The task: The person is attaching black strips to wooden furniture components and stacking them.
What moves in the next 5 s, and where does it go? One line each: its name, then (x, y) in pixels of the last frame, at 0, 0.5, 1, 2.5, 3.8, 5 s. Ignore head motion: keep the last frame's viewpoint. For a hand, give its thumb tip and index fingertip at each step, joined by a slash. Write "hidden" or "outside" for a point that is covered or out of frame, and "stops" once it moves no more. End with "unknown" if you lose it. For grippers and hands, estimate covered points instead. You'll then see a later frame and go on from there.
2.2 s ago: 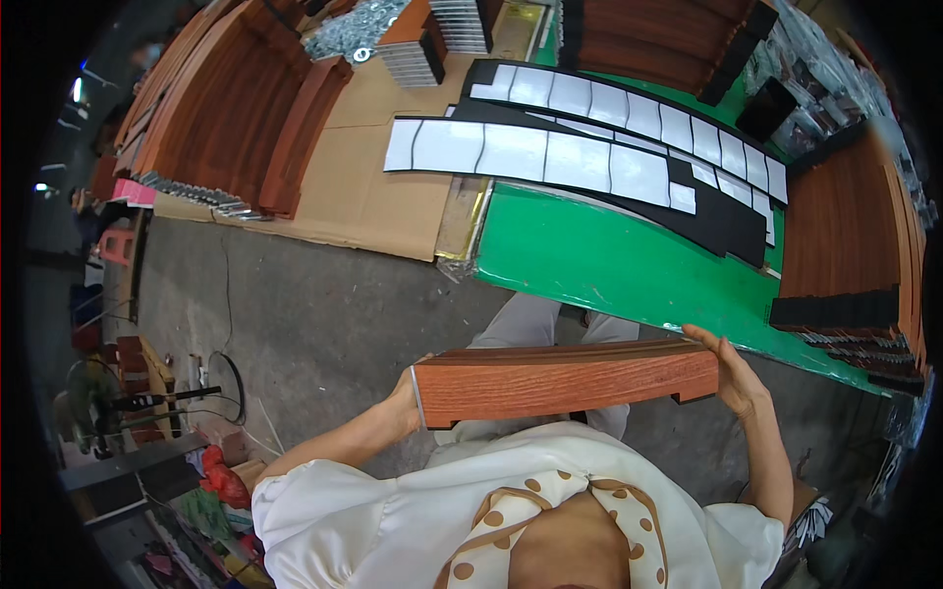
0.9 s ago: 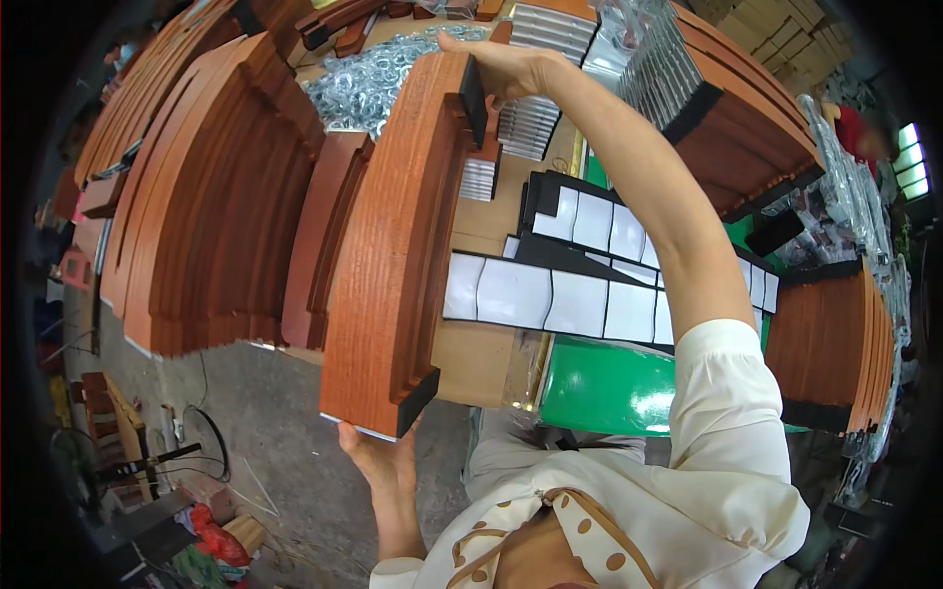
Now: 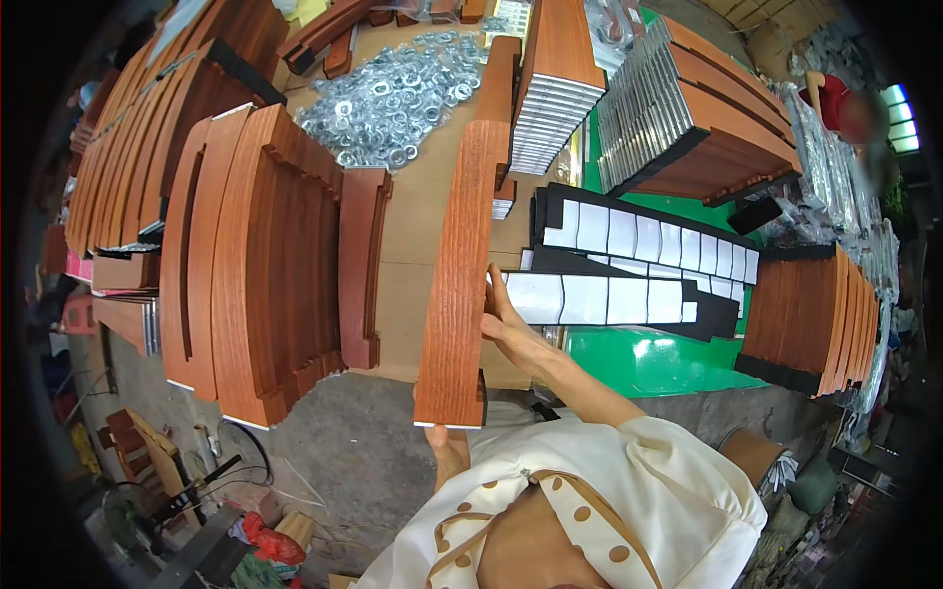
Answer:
bundle of wooden boards: (460, 265) (442, 220) (458, 93) (487, 100) (481, 124) (481, 124)
notched wooden board: (361, 265) (361, 265) (361, 265) (361, 265) (369, 260) (555, 343)
left hand: (425, 434)/(419, 389) (426, 380)/(418, 341) (407, 169)/(417, 179) (462, 159)/(453, 171) (386, 368)/(362, 369) (451, 429)/(446, 405)
right hand: (490, 318)/(495, 266) (454, 257)/(469, 214) (468, 77)/(486, 88) (570, 236)/(554, 225) (423, 251)/(417, 241) (655, 326)/(662, 312)

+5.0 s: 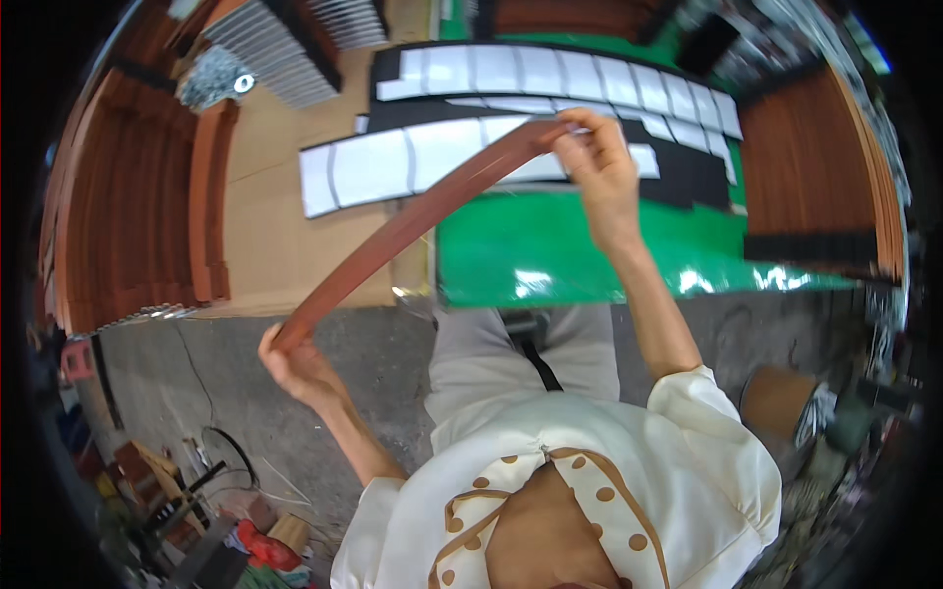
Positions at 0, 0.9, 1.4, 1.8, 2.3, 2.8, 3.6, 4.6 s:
notched wooden board: (413, 221) (638, 246) (578, 226) stops
small black adhesive strip: hidden hidden (643, 135) (643, 135) (639, 132) (727, 202) (689, 233) (687, 233)
left hand: (273, 362)/(280, 332) (529, 329)/(526, 306) (478, 242)/(476, 218) (623, 214)/(625, 181) (636, 212)/(626, 178) (647, 198)/(655, 168) (664, 243)/(663, 229) (665, 241)/(665, 229)
right hand: (554, 144)/(560, 120) (590, 256)/(564, 230) (535, 234)/(517, 205) (641, 152)/(641, 141) (638, 145)/(639, 142) (721, 196)/(708, 192) (684, 245)/(688, 229) (683, 242)/(686, 228)

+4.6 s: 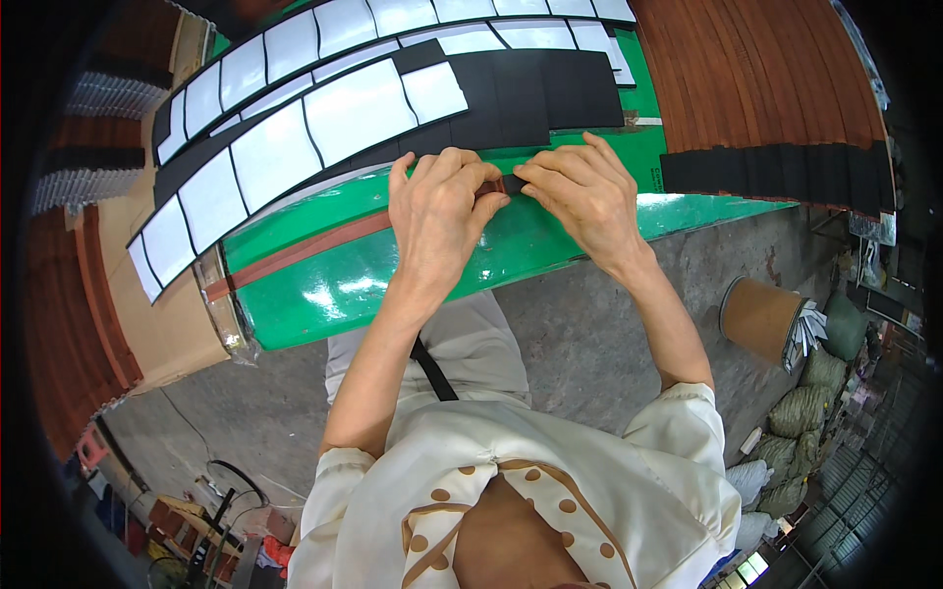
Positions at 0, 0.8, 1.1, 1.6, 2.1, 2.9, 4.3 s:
notched wooden board: (371, 224) (373, 223) (375, 222) (384, 223) (341, 235) stops
small black adhesive strip: hidden hidden hidden hidden (137, 142) (152, 143) (135, 247)
left hand: (498, 198)/(491, 181) (501, 197)/(496, 174) (498, 195)/(496, 176) (503, 202)/(524, 185) (467, 235)/(481, 187) (202, 165)/(190, 148) (136, 222)/(135, 199)
right hand: (530, 191)/(526, 171) (532, 189)/(526, 166) (556, 185)/(552, 155) (538, 175)/(538, 152) (576, 121)/(579, 91) (200, 124)/(196, 118) (210, 204)/(204, 177)

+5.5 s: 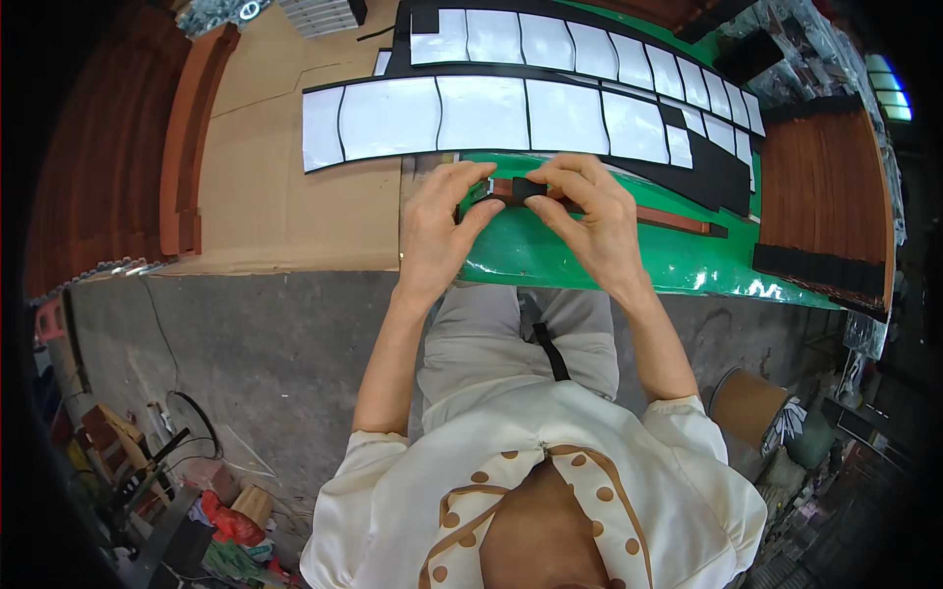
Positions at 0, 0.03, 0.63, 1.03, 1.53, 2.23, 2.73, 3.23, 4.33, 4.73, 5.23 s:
notched wooden board: (619, 212) (619, 211) (617, 208) (620, 209) (623, 208) (622, 206) (624, 209) (610, 217) (598, 218) stops
notched wooden board: (187, 135) (187, 135) (187, 135) (187, 135) (187, 135) (187, 135) (187, 135) (187, 135) (191, 120) (381, 155) (615, 219)
small black adhesive strip: (528, 190) (526, 188) (505, 185) (506, 186) (514, 189) (513, 187) (514, 190) (500, 210) hidden hidden (505, 241)
left hand: (492, 207)/(482, 168) (494, 206)/(485, 169) (498, 204)/(490, 176) (497, 201)/(492, 174) (493, 196)/(493, 168) (496, 193)/(492, 172) (488, 194)/(506, 174) (487, 223)/(494, 207) (193, 157)/(170, 156) (465, 274)/(398, 241) (489, 225)/(449, 166)
right hand: (537, 202)/(539, 177) (534, 203)/(535, 177) (519, 204)/(522, 180) (523, 204)/(524, 178) (527, 204)/(530, 174) (528, 196)/(527, 176) (525, 196)/(528, 174) (638, 204)/(652, 177) (640, 228)/(636, 212) (496, 278)/(493, 214) (659, 240)/(661, 218)

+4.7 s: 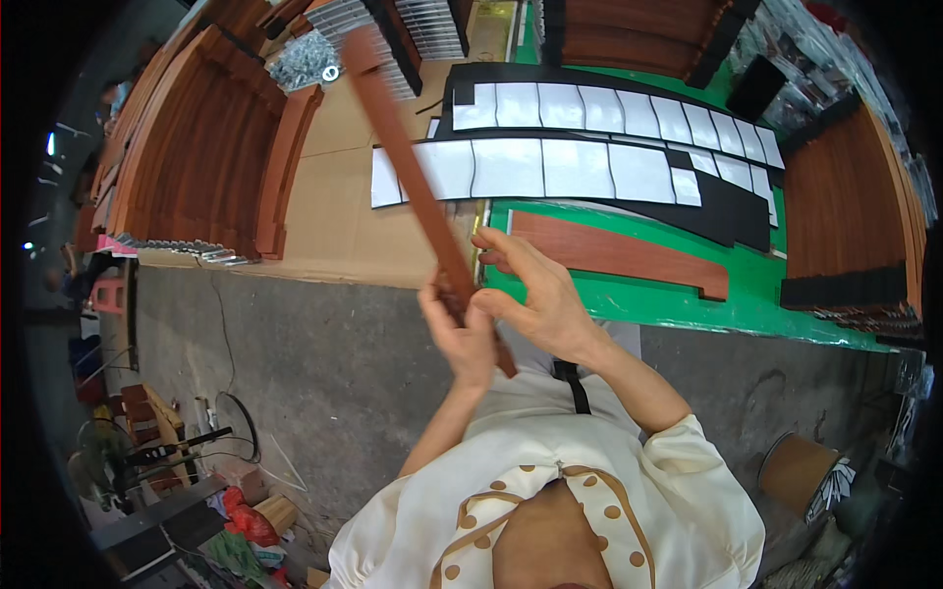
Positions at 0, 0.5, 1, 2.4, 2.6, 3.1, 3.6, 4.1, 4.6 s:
notched wooden board: (423, 199) (623, 258) (613, 243) (619, 245) stops
small black adhesive strip: hidden hidden hidden (493, 154) (530, 223) (562, 316) (530, 236) (519, 234) (519, 236)
left hand: (480, 291)/(433, 264) (503, 256)/(470, 207) (509, 239)/(496, 191) (496, 177)/(489, 163) (518, 241)/(510, 220) (538, 325)/(539, 301) (513, 251)/(509, 224) stops
right hand: (492, 285)/(493, 238) (659, 271)/(656, 248) (660, 243)/(654, 211) (535, 172)/(517, 152) (569, 238)/(560, 200) (581, 322)/(571, 300) (549, 249)/(547, 229) (544, 249)/(542, 229) (544, 250)/(539, 229)

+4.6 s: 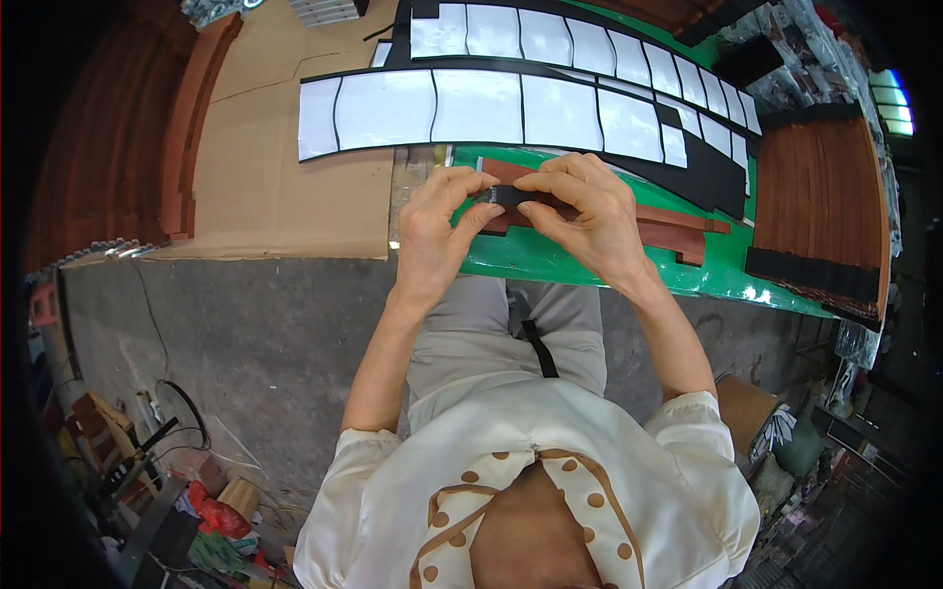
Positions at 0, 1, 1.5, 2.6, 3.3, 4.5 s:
notched wooden board: (611, 208) (604, 208) (610, 209) (610, 209) (601, 213) (580, 209)
small black adhesive strip: (667, 115) (667, 115) (664, 118) (731, 182) (727, 229) (699, 220)
left hand: (495, 210)/(485, 182) (473, 209)/(497, 186) (643, 182)/(659, 154) (735, 180)/(718, 169) (704, 237)/(712, 207) (689, 226)/(689, 210)
right hand: (529, 209)/(527, 185) (529, 221)/(523, 197) (670, 132)/(667, 114) (742, 197)/(751, 189) (734, 242)/(740, 227) (710, 230)/(713, 217)

